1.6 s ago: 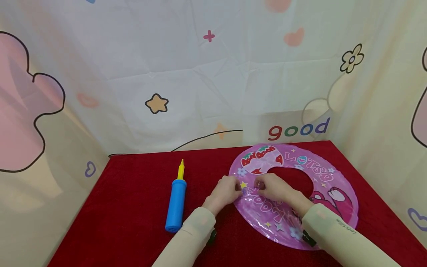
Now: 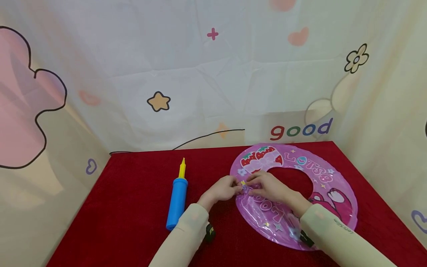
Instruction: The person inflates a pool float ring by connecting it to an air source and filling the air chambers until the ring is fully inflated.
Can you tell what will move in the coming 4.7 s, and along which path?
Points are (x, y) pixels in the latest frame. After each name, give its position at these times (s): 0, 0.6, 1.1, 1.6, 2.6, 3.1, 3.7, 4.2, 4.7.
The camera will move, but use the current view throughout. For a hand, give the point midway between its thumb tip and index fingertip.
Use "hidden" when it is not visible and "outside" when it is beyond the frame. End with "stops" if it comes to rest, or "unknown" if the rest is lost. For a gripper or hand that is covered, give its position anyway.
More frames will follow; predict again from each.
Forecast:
blue hand pump with yellow nozzle: (179, 196) (179, 196) (179, 196) (179, 196) (183, 191) (185, 192) (185, 192) (195, 191) (203, 192)
left hand: (242, 185) (243, 186) (237, 188) (207, 190) (182, 193) (183, 193) (181, 193) (190, 192) (196, 192)

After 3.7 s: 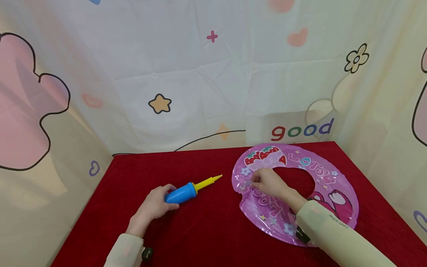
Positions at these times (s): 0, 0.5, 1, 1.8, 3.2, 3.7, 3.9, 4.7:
blue hand pump with yellow nozzle: (186, 193) (196, 192) (204, 192) stops
left hand: (183, 194) (191, 193) (197, 193) stops

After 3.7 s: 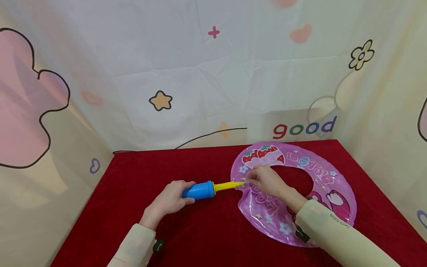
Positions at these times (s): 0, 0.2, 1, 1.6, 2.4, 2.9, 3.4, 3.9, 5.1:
blue hand pump with yellow nozzle: (206, 190) (207, 190) (205, 190) (204, 191) (204, 189) (202, 188) (189, 187) (190, 186) (193, 181)
pink cartoon pool float ring: (294, 193) (294, 193) (294, 193) (294, 194) (294, 193) (294, 193) (296, 192) (296, 191) (306, 190)
left hand: (199, 188) (200, 188) (199, 188) (197, 189) (200, 186) (197, 186) (184, 186) (185, 183) (188, 179)
right hand: (248, 178) (248, 178) (248, 180) (232, 180) (217, 185) (217, 184) (219, 181) (219, 180) (230, 176)

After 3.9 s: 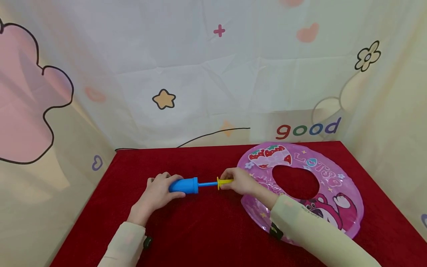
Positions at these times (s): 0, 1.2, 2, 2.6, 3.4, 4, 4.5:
blue hand pump with yellow nozzle: (193, 185) (196, 180) (208, 178) (215, 180) (201, 180) (215, 179) (211, 179)
pink cartoon pool float ring: (301, 192) (311, 191) stops
left hand: (188, 183) (191, 178) (203, 176) (210, 178) (196, 178) (211, 178) (207, 178)
right hand: (223, 180) (233, 176) stops

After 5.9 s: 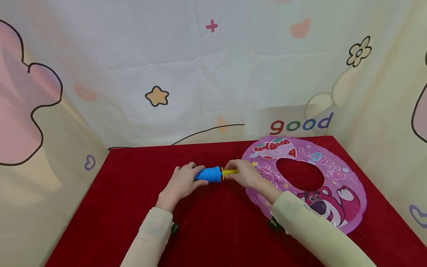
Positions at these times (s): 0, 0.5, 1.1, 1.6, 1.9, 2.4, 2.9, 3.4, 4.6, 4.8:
blue hand pump with yellow nozzle: (213, 174) (211, 175) (195, 176) (202, 176) (213, 175) (205, 176) (192, 175) (205, 174) (192, 176) (198, 176)
left hand: (209, 173) (206, 173) (189, 174) (198, 174) (208, 172) (199, 174) (186, 174) (201, 173) (186, 174) (193, 173)

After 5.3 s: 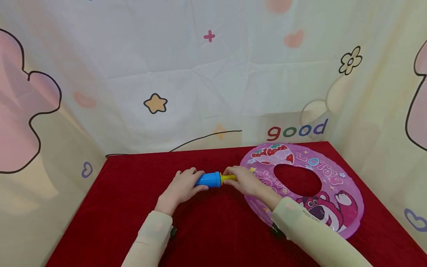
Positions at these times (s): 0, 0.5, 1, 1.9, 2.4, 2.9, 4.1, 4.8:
blue hand pump with yellow nozzle: (213, 179) (200, 181) (193, 181) (210, 181) (194, 180) (209, 178) (194, 177) (213, 177)
left hand: (208, 178) (194, 181) (187, 180) (205, 180) (189, 180) (205, 176) (188, 176) (209, 177)

